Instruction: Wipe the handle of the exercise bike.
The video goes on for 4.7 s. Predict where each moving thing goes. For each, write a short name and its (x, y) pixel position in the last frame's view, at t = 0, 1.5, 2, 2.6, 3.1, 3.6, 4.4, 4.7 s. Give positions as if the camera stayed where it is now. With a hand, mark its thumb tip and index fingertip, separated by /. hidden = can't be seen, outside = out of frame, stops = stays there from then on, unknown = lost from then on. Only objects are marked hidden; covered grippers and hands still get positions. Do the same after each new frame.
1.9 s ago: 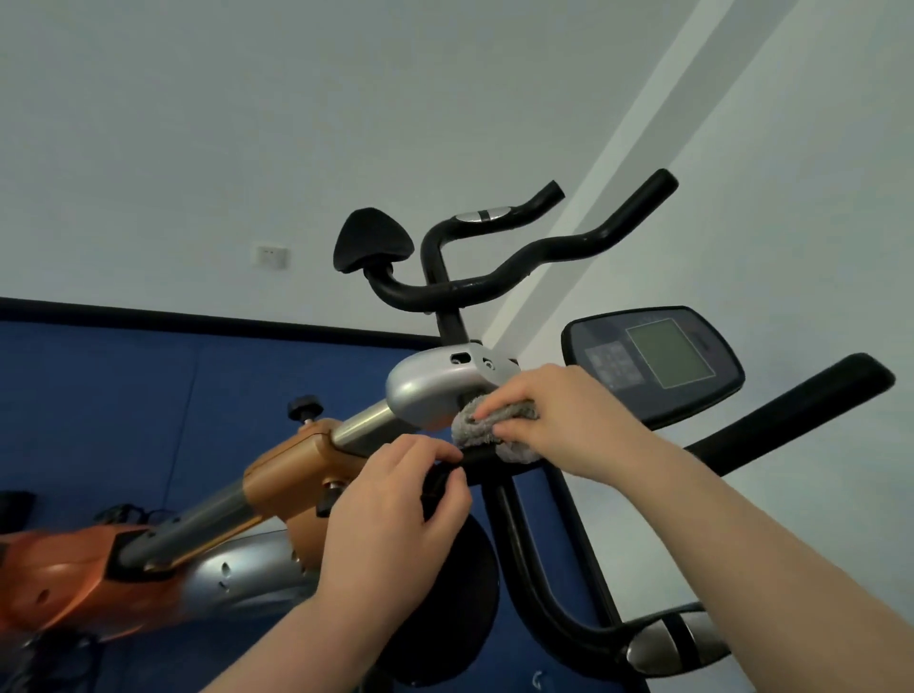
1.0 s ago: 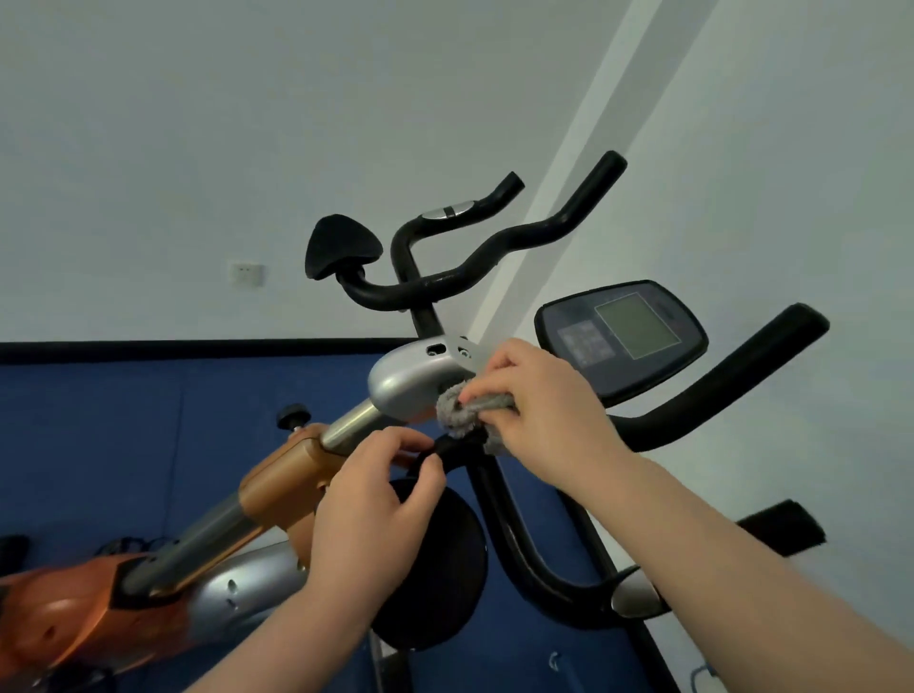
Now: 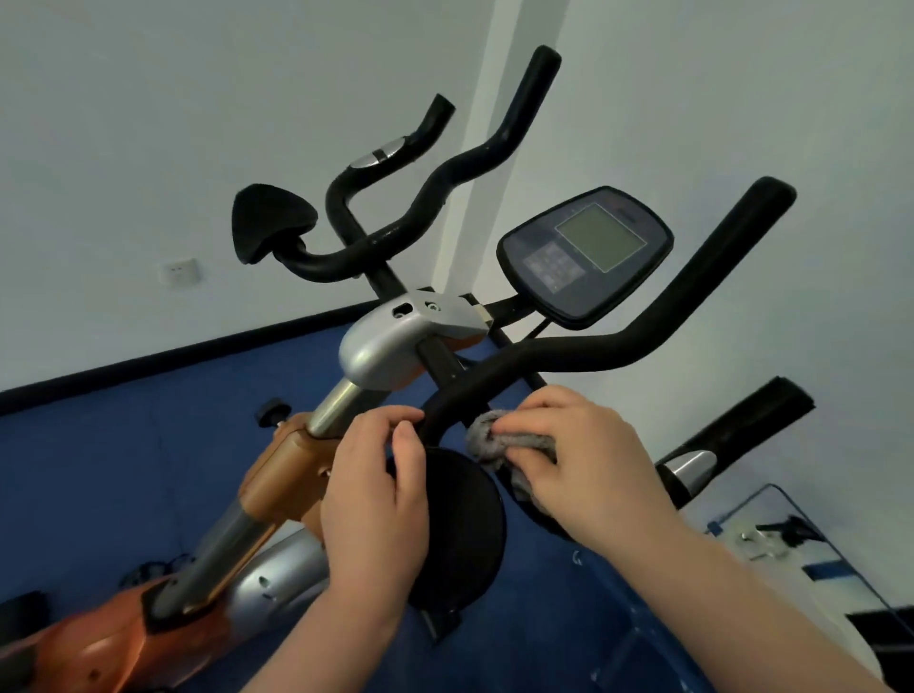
grey cleaning cloth: (503, 443) hidden hidden hidden hidden hidden outside outside

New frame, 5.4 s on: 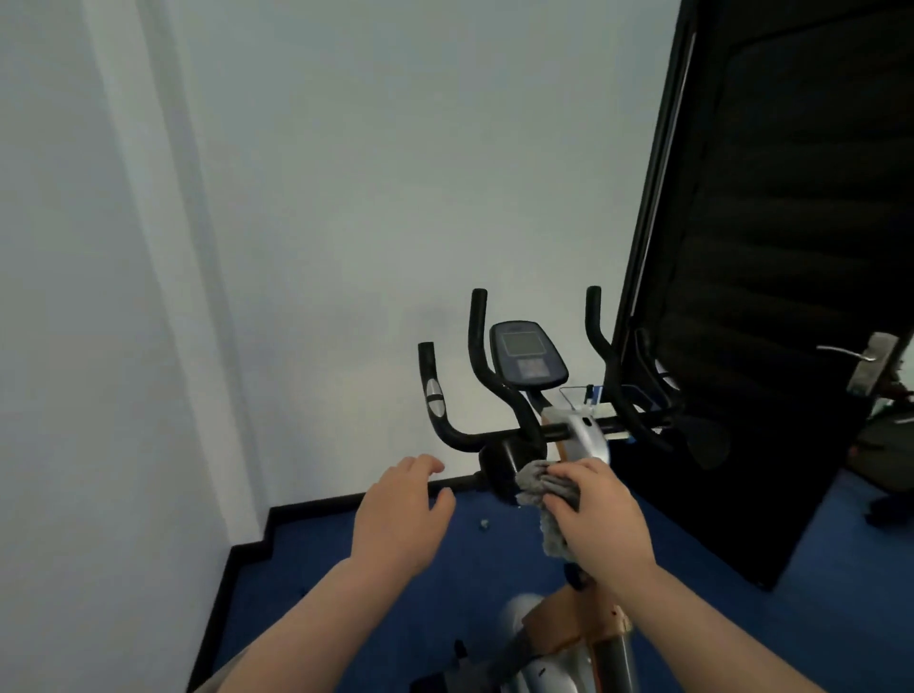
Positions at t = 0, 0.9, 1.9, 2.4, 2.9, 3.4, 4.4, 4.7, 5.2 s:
grey cleaning cloth: (546, 493) (507, 447) (494, 435) (489, 439) (521, 440) (547, 436) (530, 437) (545, 473) (532, 428)
left hand: (445, 482)/(443, 460) (486, 451)/(493, 437) (477, 447)/(486, 434) (476, 445)/(492, 444) (500, 443)/(514, 432) (488, 439)/(509, 432) (492, 442)/(504, 438) (503, 416)/(507, 412) (496, 431)/(499, 422)
right hand: (547, 491)/(547, 465) (506, 470)/(503, 446) (497, 441)/(497, 425) (493, 452)/(487, 435) (534, 458)/(525, 438) (542, 444)/(545, 419) (533, 450)/(527, 432) (541, 467)/(544, 452) (537, 432)/(534, 423)

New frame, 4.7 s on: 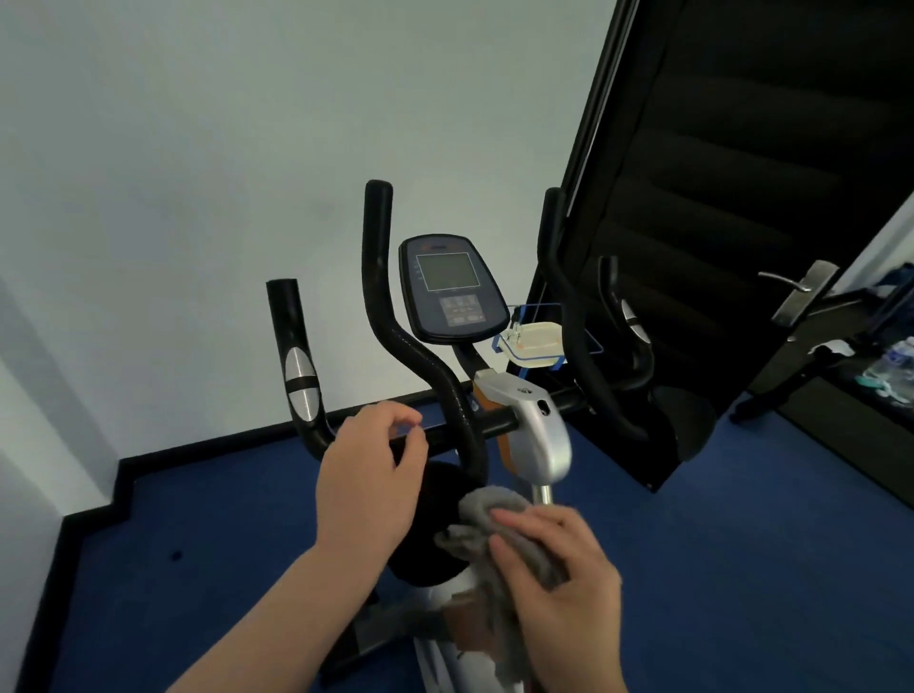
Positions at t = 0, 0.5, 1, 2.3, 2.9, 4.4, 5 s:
grey cleaning cloth: (494, 550) (465, 433) (470, 432) (355, 288) (368, 284) (356, 197) (356, 223)
left hand: (420, 428)/(426, 418) (408, 441)/(413, 421) (417, 439)/(429, 421) (326, 313)/(322, 285) (305, 298)/(315, 273) (302, 296)/(312, 278) (300, 296)/(311, 280)
right hand: (486, 533)/(493, 511) (472, 437)/(469, 425) (475, 450)/(474, 437) (362, 284)/(360, 279) (369, 270)/(369, 267) (360, 203)/(355, 195) (355, 231)/(349, 215)

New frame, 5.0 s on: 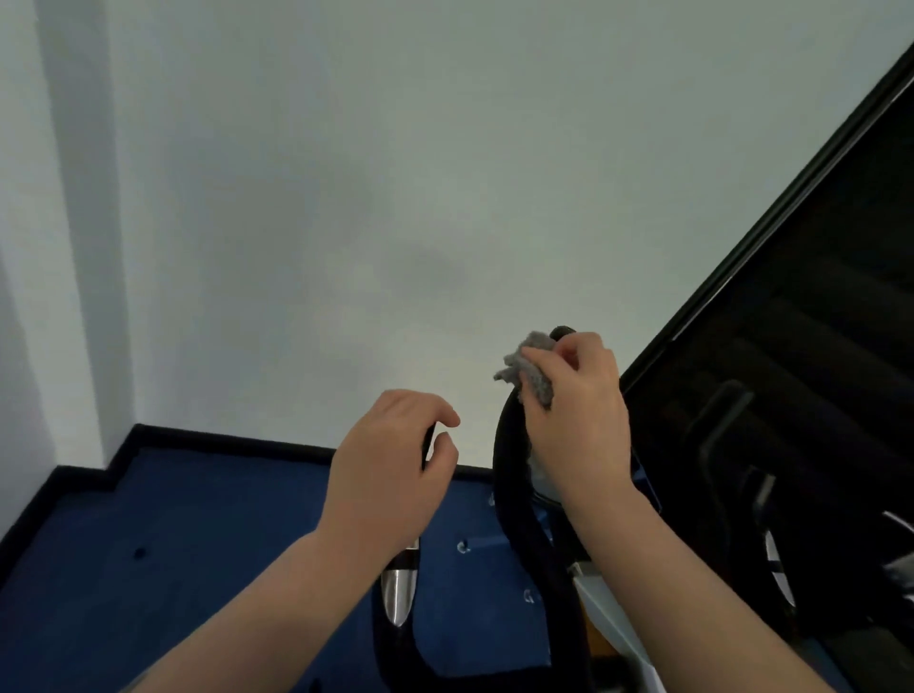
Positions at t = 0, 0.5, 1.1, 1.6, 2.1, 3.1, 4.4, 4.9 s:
grey cleaning cloth: (528, 367) (530, 369) (522, 374) (519, 415) (541, 560) outside (614, 690) (615, 667)
left hand: (438, 437)/(459, 423) (437, 442)/(455, 425) (435, 440)/(454, 427) (440, 440)/(458, 421) (461, 468)/(476, 435) (529, 687)/(547, 684) stops
right hand: (523, 375)/(524, 355) (519, 366)/(529, 350) (512, 369)/(516, 358) (499, 398)/(499, 388) (528, 569)/(524, 549) outside (612, 663)/(607, 652) (625, 659)/(624, 649)

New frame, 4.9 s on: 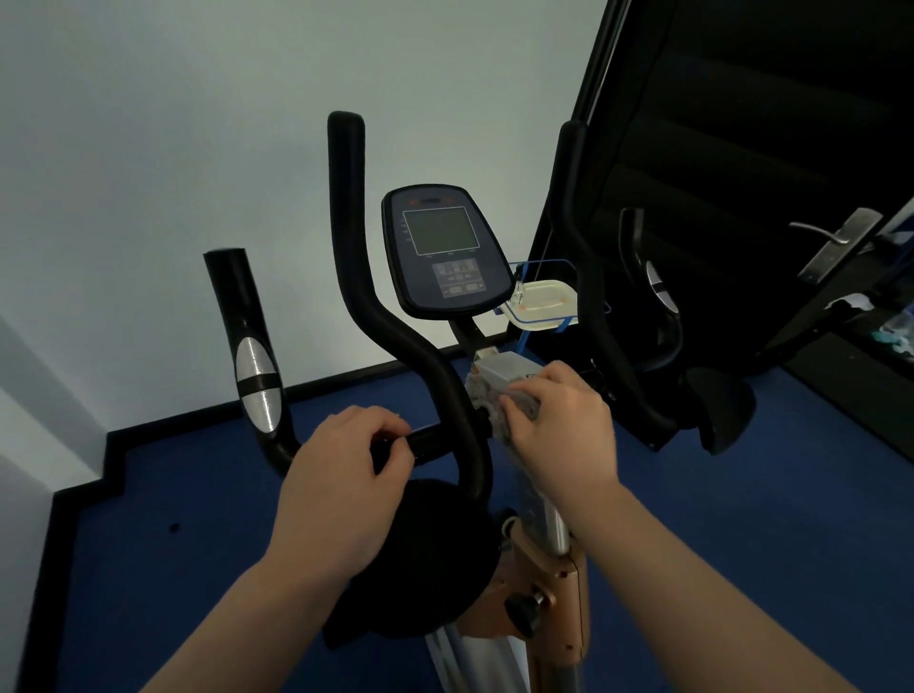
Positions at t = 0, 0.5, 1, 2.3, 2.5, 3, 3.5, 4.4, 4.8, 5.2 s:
grey cleaning cloth: (501, 404) (483, 375) (416, 438) (334, 451) (362, 449) (333, 453) (277, 440) (238, 372) (230, 341) (221, 279)
left hand: (404, 438)/(417, 430) (394, 428)/(405, 411) (280, 421)/(292, 398) (265, 391)/(288, 387) (261, 384)/(282, 382) (221, 348)/(244, 337) (198, 287)/(223, 240) (180, 277)/(214, 238) (168, 268)/(202, 238) (158, 263)/(182, 246)
right hand: (505, 395)/(508, 390) (476, 361)/(476, 345) (423, 463)/(408, 449) (337, 455)/(305, 425) (386, 453)/(347, 426) (306, 472)/(328, 428) (241, 477)/(288, 423) (211, 351)/(270, 320) (205, 326)/(248, 300) (205, 260)/(228, 217)

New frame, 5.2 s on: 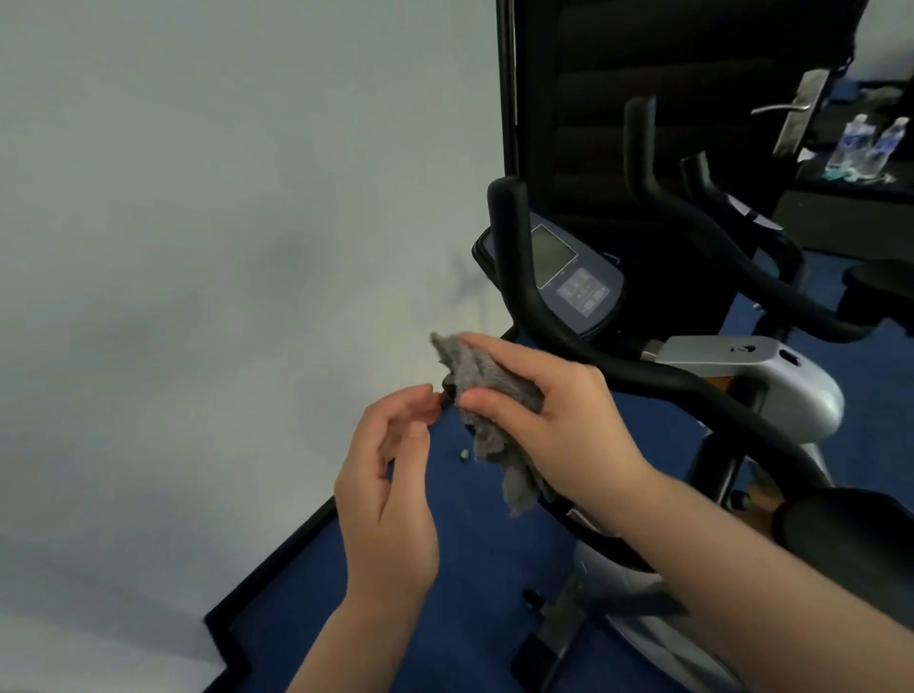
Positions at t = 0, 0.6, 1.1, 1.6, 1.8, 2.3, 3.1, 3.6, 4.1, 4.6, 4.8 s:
grey cleaning cloth: (488, 404) (474, 392) (537, 464) (533, 460) (613, 517) (668, 497) (678, 525) (689, 511) (579, 487) (524, 471) (501, 446)
left hand: (416, 420)/(437, 391) (442, 384)/(460, 347) (455, 399)/(487, 358) (548, 461)/(584, 422) (586, 477)/(616, 454) (583, 481)/(610, 476) (592, 481)/(614, 480) (596, 482)/(613, 480) (477, 423)/(499, 392) (448, 426)/(455, 363) (453, 430)/(453, 363)
right hand: (462, 393)/(455, 338) (473, 440)/(484, 361) (532, 503)/(565, 457) (541, 495)/(560, 449) (620, 557)/(642, 504) (666, 509)/(723, 464) (678, 515)/(674, 503) (693, 500)/(679, 511) (564, 528)/(580, 447) (520, 491)/(550, 436) (492, 459)/(525, 416)

